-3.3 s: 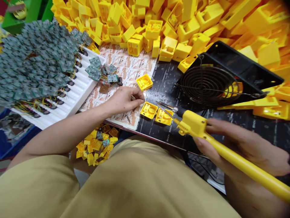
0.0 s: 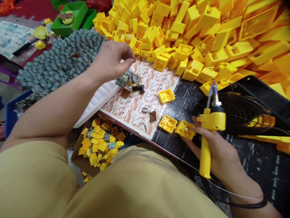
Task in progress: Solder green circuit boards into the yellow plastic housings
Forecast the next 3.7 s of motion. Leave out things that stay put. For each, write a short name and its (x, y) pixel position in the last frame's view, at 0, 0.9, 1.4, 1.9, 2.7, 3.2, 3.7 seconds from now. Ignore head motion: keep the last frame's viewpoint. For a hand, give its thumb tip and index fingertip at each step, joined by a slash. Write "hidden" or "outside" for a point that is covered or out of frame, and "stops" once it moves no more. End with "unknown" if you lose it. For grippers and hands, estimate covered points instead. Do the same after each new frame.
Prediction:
yellow soldering gun: (212, 122) (204, 117) (221, 125) (259, 170) (215, 160) (242, 163) hidden
left hand: (133, 62)/(133, 62) (143, 35)/(137, 41) (170, 118)/(171, 121) (174, 120)/(172, 122) (177, 121)/(170, 122) (178, 121)/(172, 122) (174, 126)/(170, 127)
right hand: (185, 138)/(189, 127) (179, 137)/(186, 124) (184, 144)/(194, 133) (264, 186)/outside (215, 172)/(228, 180) (246, 181)/(248, 174) unknown

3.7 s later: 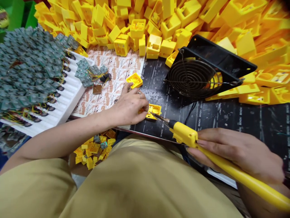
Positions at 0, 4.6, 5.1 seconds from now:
yellow plastic housing: (135, 81) (135, 81) (131, 90)
green circuit board with wires: hidden (76, 144) (69, 144)
left hand: (146, 110)/(144, 113) (75, 143)/(73, 145) (62, 150)/(69, 143)

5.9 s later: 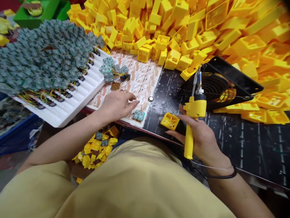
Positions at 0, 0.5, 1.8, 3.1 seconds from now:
yellow soldering gun: (195, 110) (193, 107) hidden (211, 137)
yellow plastic housing: (170, 121) (170, 121) (164, 116) (172, 118)
left hand: (136, 101)/(133, 100) (143, 104)/(142, 104) (152, 116)/(152, 118) (160, 118)/(156, 119)

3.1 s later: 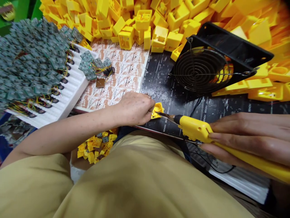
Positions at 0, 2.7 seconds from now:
yellow soldering gun: (196, 130) (189, 137)
right hand: (199, 142)/(207, 140) (192, 149)/(197, 150)

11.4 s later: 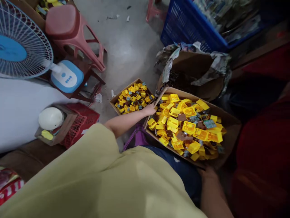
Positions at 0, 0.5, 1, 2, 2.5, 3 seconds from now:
cardboard box of assembled housings: (190, 128) (165, 126) (125, 107) (129, 100) (128, 98) (126, 96)
left hand: (159, 108)/(157, 106) (129, 116)/(129, 114) (103, 122)/(101, 119) unknown

